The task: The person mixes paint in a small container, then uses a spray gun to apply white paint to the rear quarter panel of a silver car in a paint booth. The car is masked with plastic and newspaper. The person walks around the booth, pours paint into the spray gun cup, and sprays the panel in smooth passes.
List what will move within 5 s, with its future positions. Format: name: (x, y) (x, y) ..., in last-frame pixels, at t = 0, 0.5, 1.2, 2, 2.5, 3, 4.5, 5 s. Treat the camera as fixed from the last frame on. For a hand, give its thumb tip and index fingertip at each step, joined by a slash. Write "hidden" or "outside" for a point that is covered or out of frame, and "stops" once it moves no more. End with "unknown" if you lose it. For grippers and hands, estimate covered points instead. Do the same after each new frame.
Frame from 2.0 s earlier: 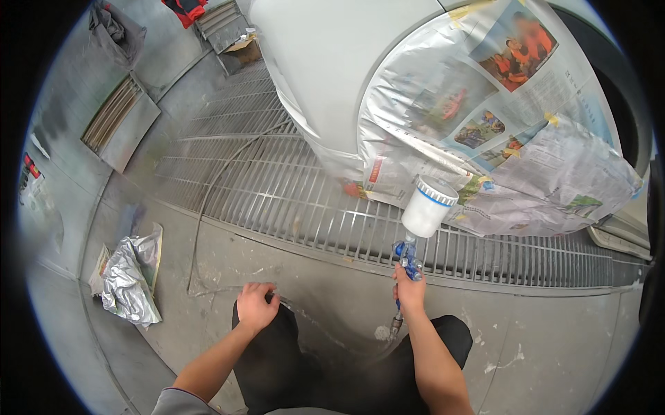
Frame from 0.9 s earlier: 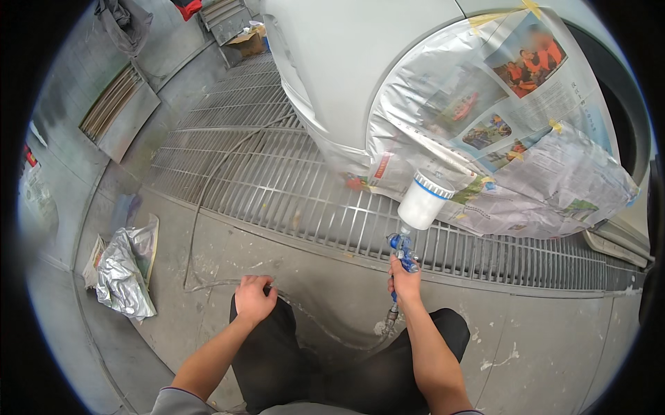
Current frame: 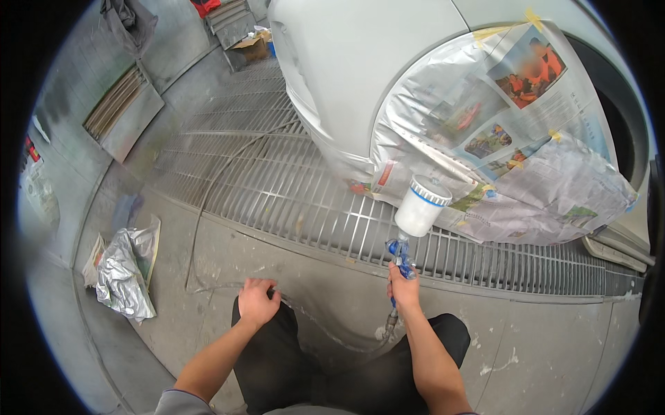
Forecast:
blue spray gun with white cup: (407, 232) (418, 231) (425, 239) (479, 229) (461, 206) (453, 209) stops
long grey air hose: (190, 267) (193, 261) (197, 262) (199, 198) (201, 197) (209, 216) (190, 225) (193, 222)
left hand: (277, 293)/(274, 285) (280, 292)/(277, 286) (395, 324)/(385, 317) (441, 309)/(460, 308) (418, 304)/(439, 297) (425, 310)/(441, 301) (428, 308)/(431, 308) (426, 306)/(422, 309)
right hand: (391, 262)/(392, 269) (397, 261)/(395, 267) (401, 263)/(400, 275) (438, 246)/(436, 241) (409, 223)/(408, 220) (408, 235)/(406, 233) (413, 229)/(410, 229) (410, 234)/(409, 232)

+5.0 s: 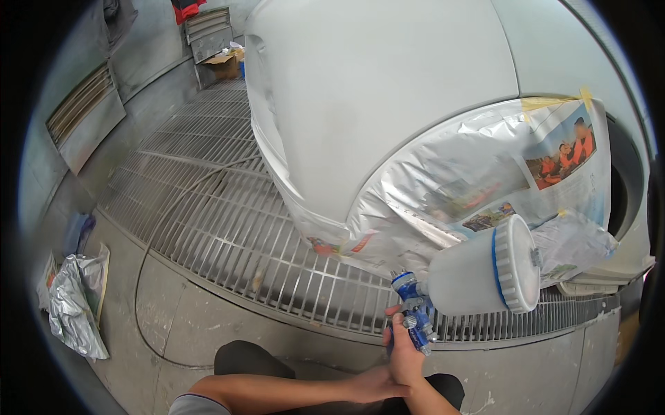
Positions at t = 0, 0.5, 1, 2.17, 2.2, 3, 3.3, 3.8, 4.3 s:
blue spray gun with white cup: (442, 288) (436, 287) (427, 285) (431, 282) (432, 282) (428, 282) (428, 283) (428, 283) (433, 285)
long grey air hose: (136, 296) (138, 294) (136, 294) (123, 301) (123, 301) (124, 301) (126, 299) (126, 296) (123, 304)
left hand: (413, 391)/(405, 388) (413, 391)/(409, 385) (408, 390)/(407, 376) (395, 383)/(395, 368) (395, 383)/(395, 368) (396, 386)/(397, 369) (398, 386)/(402, 367) (396, 386)/(399, 363) (405, 387)/(407, 372)

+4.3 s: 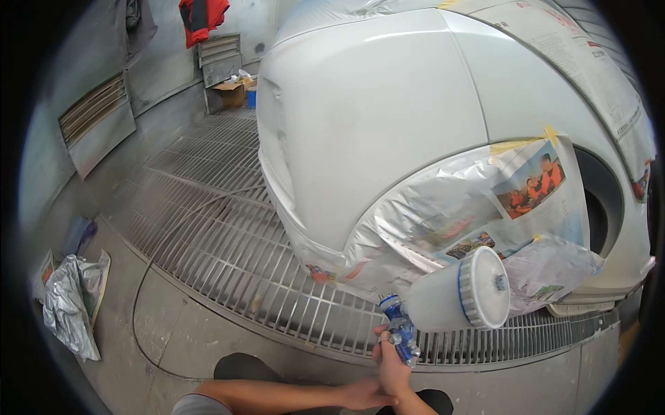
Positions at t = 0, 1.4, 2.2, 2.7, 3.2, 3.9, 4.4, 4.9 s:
blue spray gun with white cup: (420, 306) (438, 271) (424, 286) (422, 286) (428, 281) (421, 273) stops
long grey air hose: (134, 306) (117, 299) (153, 277) (254, 301) (290, 297) (288, 300) stops
left hand: (395, 401)/(398, 390) (387, 365)/(406, 346) (355, 380)/(361, 364) (285, 405)/(290, 381) (241, 380)/(257, 360) (306, 252)/(322, 249) (323, 221)/(340, 215) (332, 259)/(345, 257)
right hand: (381, 335)/(379, 333) (375, 286)/(391, 270) (359, 295)/(370, 285) (384, 302)/(385, 295) (393, 303)/(396, 298) (392, 301)/(389, 298) stops

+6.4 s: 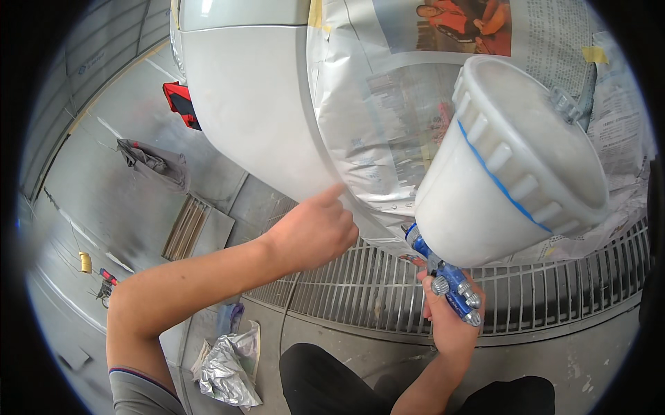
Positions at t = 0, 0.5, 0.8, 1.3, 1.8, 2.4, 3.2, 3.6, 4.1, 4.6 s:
blue spray gun with white cup: (457, 226) (455, 225) (453, 225) (457, 224) (457, 225) (456, 226) (455, 224) (459, 222) (457, 241) (458, 250)
long grey air hose: (285, 316) (284, 316) (285, 315) (283, 317) (285, 318) (286, 318) (284, 317) (273, 306) (250, 309) (240, 306)
left hand: (334, 236)/(333, 232) (337, 240)/(335, 235) (336, 235)/(333, 230) (335, 238)/(332, 233) (334, 240)/(332, 236) (336, 239)/(335, 235) (332, 231)/(332, 226) (375, 321)/(376, 306) (416, 346)/(421, 313) (405, 346)/(412, 304)
right hand: (425, 278)/(428, 270) (424, 277)/(428, 270) (423, 277)/(427, 270) (426, 276)/(429, 270) (426, 277)/(430, 269) (425, 277)/(429, 275) (426, 277)/(430, 269) (423, 279)/(424, 269) (392, 289)/(396, 283) (379, 288)/(379, 283)

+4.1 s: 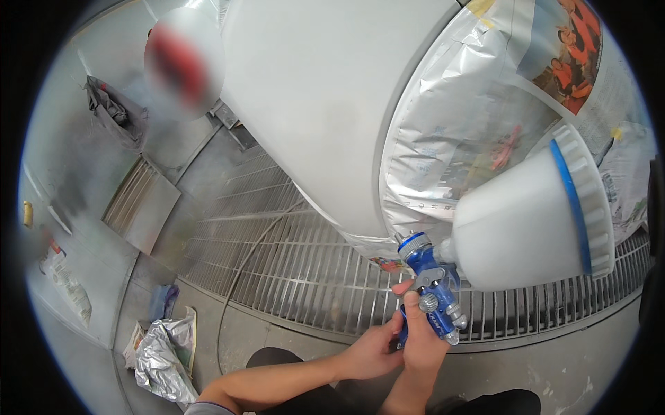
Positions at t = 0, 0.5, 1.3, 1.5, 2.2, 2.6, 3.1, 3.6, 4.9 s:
blue spray gun with white cup: (465, 251) (470, 259) (165, 234) (170, 235) (176, 233) (173, 237) (173, 240) stops
long grey air hose: (224, 309) (210, 304) (239, 273) (258, 250) stops
left hand: (408, 353)/(414, 320) (395, 353)/(401, 310) (291, 297)/(287, 292) (295, 303)/(291, 294) (296, 300)/(293, 290) (298, 303)/(294, 293) (299, 306)/(295, 293) stops
right hand: (404, 294)/(407, 288) (396, 293)/(395, 287) (316, 246)/(330, 255) (314, 229)/(328, 238) (320, 210)/(328, 224) (319, 214)/(328, 226) (322, 212)/(330, 224) (327, 206)/(335, 222) (332, 220)/(335, 233)

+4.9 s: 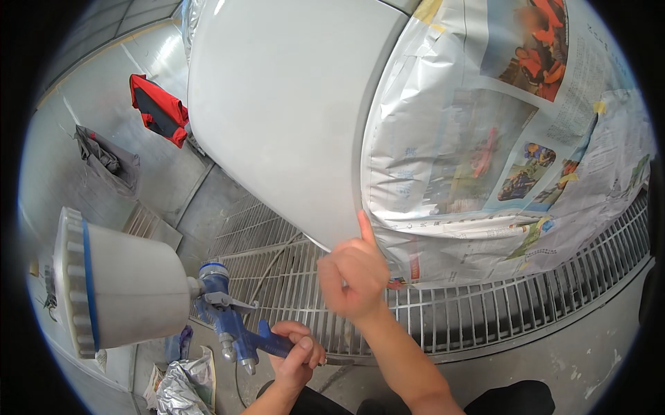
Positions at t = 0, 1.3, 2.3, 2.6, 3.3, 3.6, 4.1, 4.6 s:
right hand: (321, 256)/(326, 268) (312, 227)/(320, 240) (309, 215)/(320, 233) (310, 220)/(321, 238) stops

